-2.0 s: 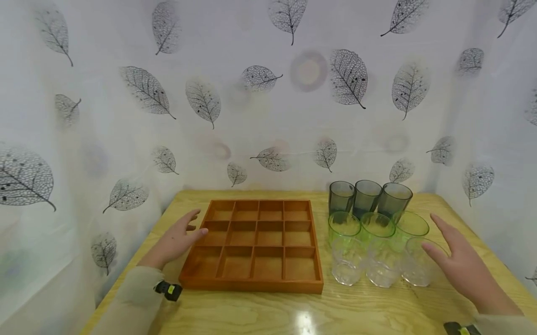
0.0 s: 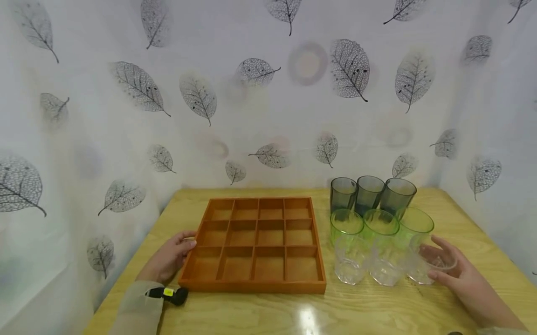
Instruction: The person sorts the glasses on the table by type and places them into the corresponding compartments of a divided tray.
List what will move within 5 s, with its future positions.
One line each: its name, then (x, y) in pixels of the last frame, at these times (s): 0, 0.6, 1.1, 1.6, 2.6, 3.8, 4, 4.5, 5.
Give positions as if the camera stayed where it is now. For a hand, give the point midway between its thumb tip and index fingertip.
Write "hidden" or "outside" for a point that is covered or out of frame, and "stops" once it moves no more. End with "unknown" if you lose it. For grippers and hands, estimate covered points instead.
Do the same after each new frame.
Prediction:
clear faceted glass: (429, 260) (431, 260) (443, 244) (414, 221) (314, 188) (244, 197) (246, 202) stops
right hand: (430, 252) (434, 251) (448, 236) (415, 211) (315, 178) (245, 188) (246, 194) (247, 200) (248, 199)

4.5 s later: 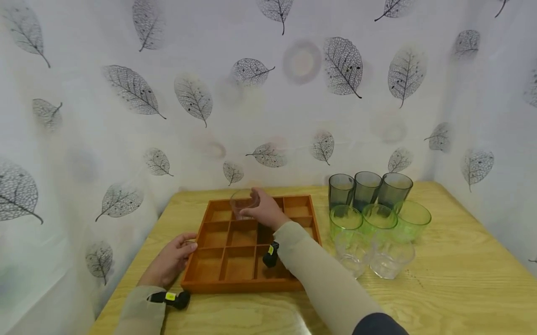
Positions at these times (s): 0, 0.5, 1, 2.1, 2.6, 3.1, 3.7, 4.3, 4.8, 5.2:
right hand: (245, 200) (246, 199) (247, 186) (328, 183) (370, 204) (397, 226) (396, 242) (394, 246) stops

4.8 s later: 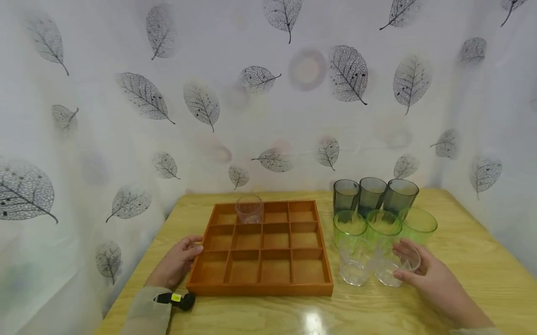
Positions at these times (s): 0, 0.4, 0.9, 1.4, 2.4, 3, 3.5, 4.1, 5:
clear faceted glass: (395, 262) (397, 262) (404, 247) (392, 221) (317, 189) (282, 190) (277, 200) (276, 206) (276, 207)
right hand: (397, 253) (400, 252) (409, 240) (395, 215) (319, 180) (284, 179) (279, 190) (276, 201) (278, 197)

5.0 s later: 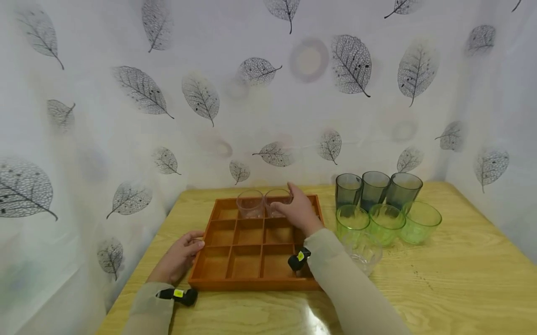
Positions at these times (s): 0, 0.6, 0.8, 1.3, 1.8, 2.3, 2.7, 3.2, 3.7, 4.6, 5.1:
clear faceted glass: (364, 253) (364, 253) (364, 253) (364, 253) (364, 253) (364, 253) (362, 256) (361, 256) (352, 260) (343, 237) (328, 218)
right hand: (279, 193) (299, 182) (314, 185) (352, 203) (376, 230) (370, 245) (364, 248) (362, 249) (358, 251) (351, 226) (334, 209)

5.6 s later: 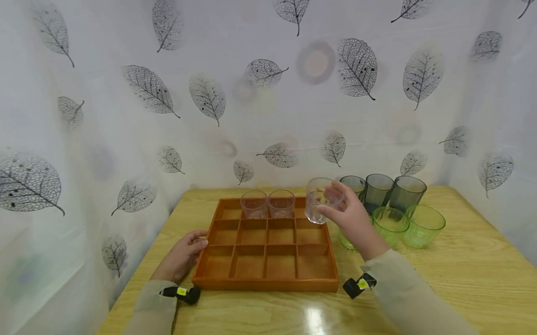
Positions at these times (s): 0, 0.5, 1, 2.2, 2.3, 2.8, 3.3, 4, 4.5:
clear faceted glass: (323, 200) (313, 194) (310, 199) (309, 203) stops
right hand: (326, 192) (314, 185) (313, 191) (312, 196) (312, 194) (311, 182) (325, 177) (355, 179) (382, 182)

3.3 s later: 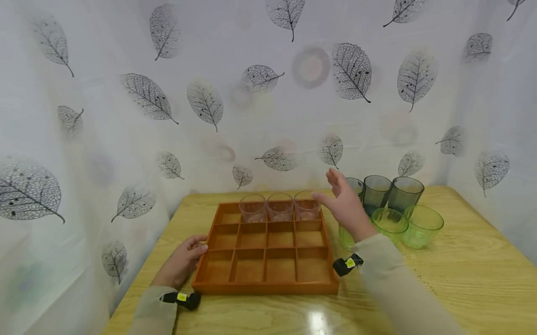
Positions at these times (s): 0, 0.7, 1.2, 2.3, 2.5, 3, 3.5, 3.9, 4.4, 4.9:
green glass: (422, 227) (422, 227) (422, 227) (422, 227) (422, 227) (422, 227) (417, 227) (419, 227) (424, 222) (432, 206)
right hand: (322, 179) (352, 180) (378, 183) (436, 207) (432, 209) (425, 215) (424, 216) (425, 217) (434, 214) (444, 198)

